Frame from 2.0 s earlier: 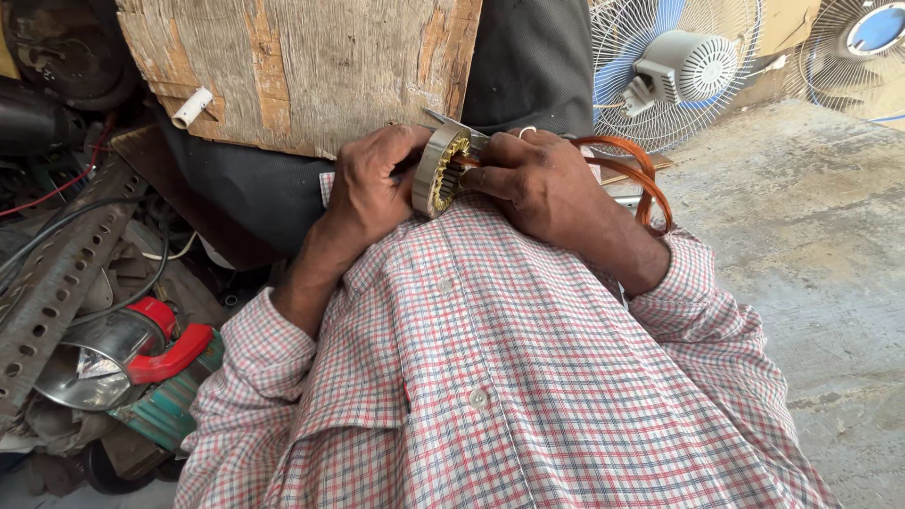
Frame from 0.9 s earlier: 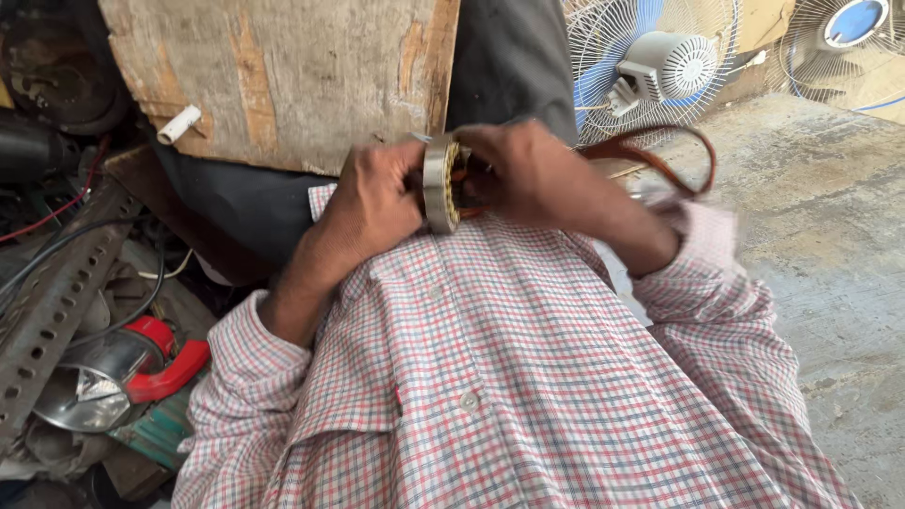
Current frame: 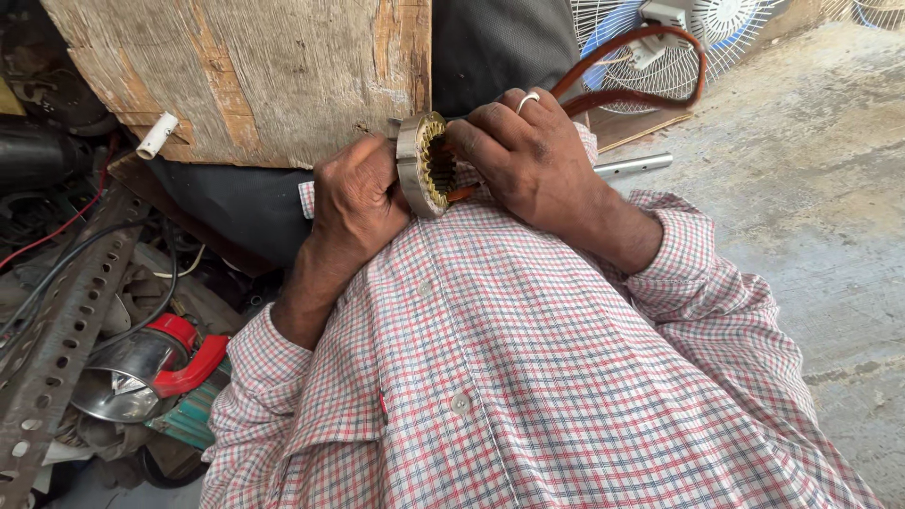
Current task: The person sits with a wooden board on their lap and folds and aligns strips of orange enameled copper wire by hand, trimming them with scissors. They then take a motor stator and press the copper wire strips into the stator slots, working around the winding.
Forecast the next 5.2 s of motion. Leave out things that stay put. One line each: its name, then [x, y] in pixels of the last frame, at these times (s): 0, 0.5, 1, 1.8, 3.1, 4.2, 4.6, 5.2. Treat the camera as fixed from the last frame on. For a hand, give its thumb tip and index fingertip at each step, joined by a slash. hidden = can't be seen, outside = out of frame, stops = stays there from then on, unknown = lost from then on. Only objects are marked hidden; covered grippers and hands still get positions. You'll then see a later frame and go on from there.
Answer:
right hand: [467, 153]/[453, 123] [465, 151]/[454, 123] [467, 229]/[458, 209] [482, 240]/[446, 211] [485, 225]/[458, 173] [475, 177]/[466, 143] [471, 172]/[459, 138] [461, 177]/[454, 142]

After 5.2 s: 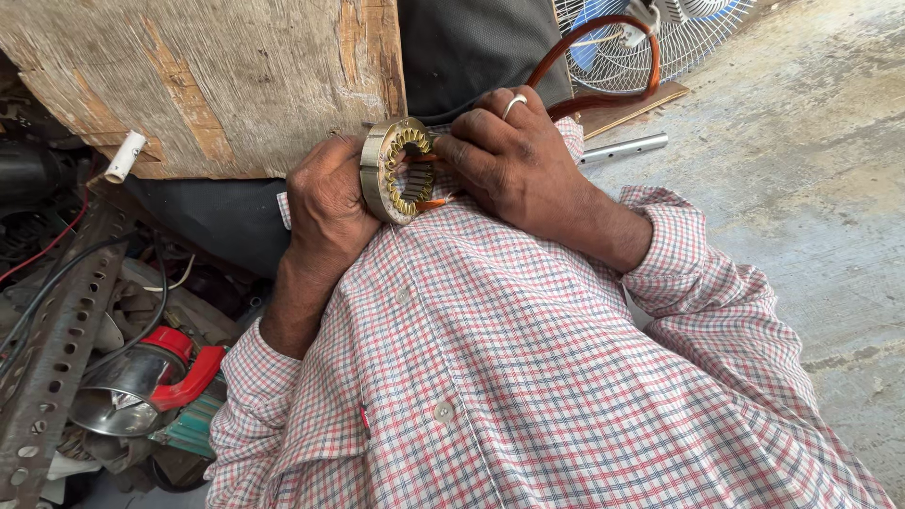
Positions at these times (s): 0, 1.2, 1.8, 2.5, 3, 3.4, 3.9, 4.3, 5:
ring-shaped metal motor stator: [396, 171] [406, 165] [413, 165] [408, 163] [407, 151] [437, 90] [430, 89] stops
orange copper wire coil: [549, 88] [569, 105] [572, 111] [572, 107] [583, 107] [641, 52] [590, 37] [586, 56] [599, 39]
left hand: [408, 170]/[387, 153] [416, 160]/[392, 141] [421, 161]/[397, 144] [413, 165]/[390, 135] [414, 190]/[384, 110] [451, 154]/[397, 65] [441, 169]/[381, 55] [439, 170]/[396, 62] [436, 169]/[393, 58]
right hand: [446, 175]/[437, 140] [446, 174]/[440, 139] [463, 173]/[445, 144] [455, 153]/[450, 137] [462, 163]/[451, 131] [499, 73]/[484, 47] [453, 138]/[460, 104] [453, 137]/[452, 112] [468, 135]/[456, 115]

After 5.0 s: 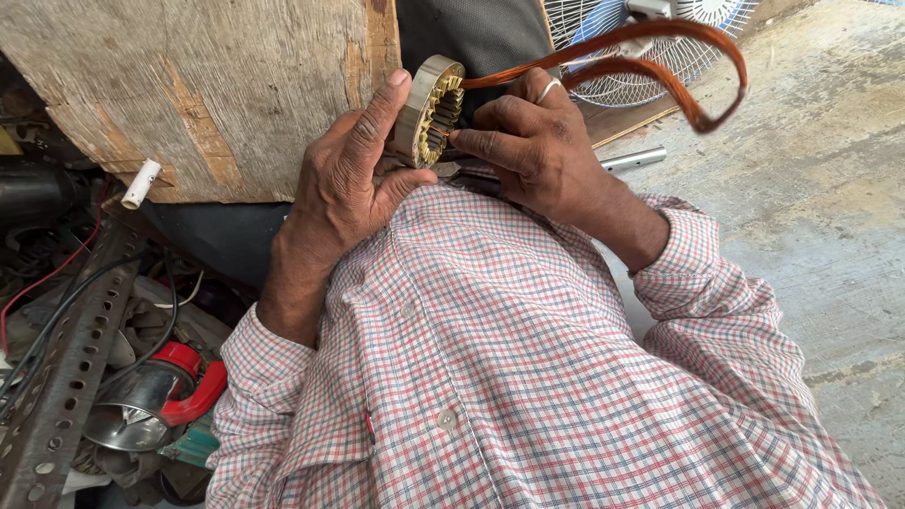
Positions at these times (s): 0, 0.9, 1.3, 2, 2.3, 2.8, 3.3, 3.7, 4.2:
ring-shaped metal motor stator: [428, 112] [436, 120] [430, 124] [434, 112] [432, 102] [431, 95] [428, 92] [434, 85] [428, 109]
orange copper wire coil: [594, 64] [595, 56] [595, 59] [597, 37] [524, 97] [509, 39] [462, 124] [547, 11] [590, 69]
left hand: [438, 189]/[396, 87] [448, 199]/[413, 87] [447, 203]/[404, 90] [459, 192]/[413, 70] [452, 180]/[414, 46] [444, 170]/[379, 35] [442, 170]/[394, 56] [448, 164]/[395, 45] [442, 184]/[398, 89]
right hand: [468, 155]/[456, 136] [463, 159]/[458, 138] [471, 159]/[456, 138] [474, 153]/[468, 130] [472, 80]/[480, 38] [468, 71]/[470, 51] [460, 62]/[473, 52] [482, 68]/[487, 47] [460, 167]/[462, 139]

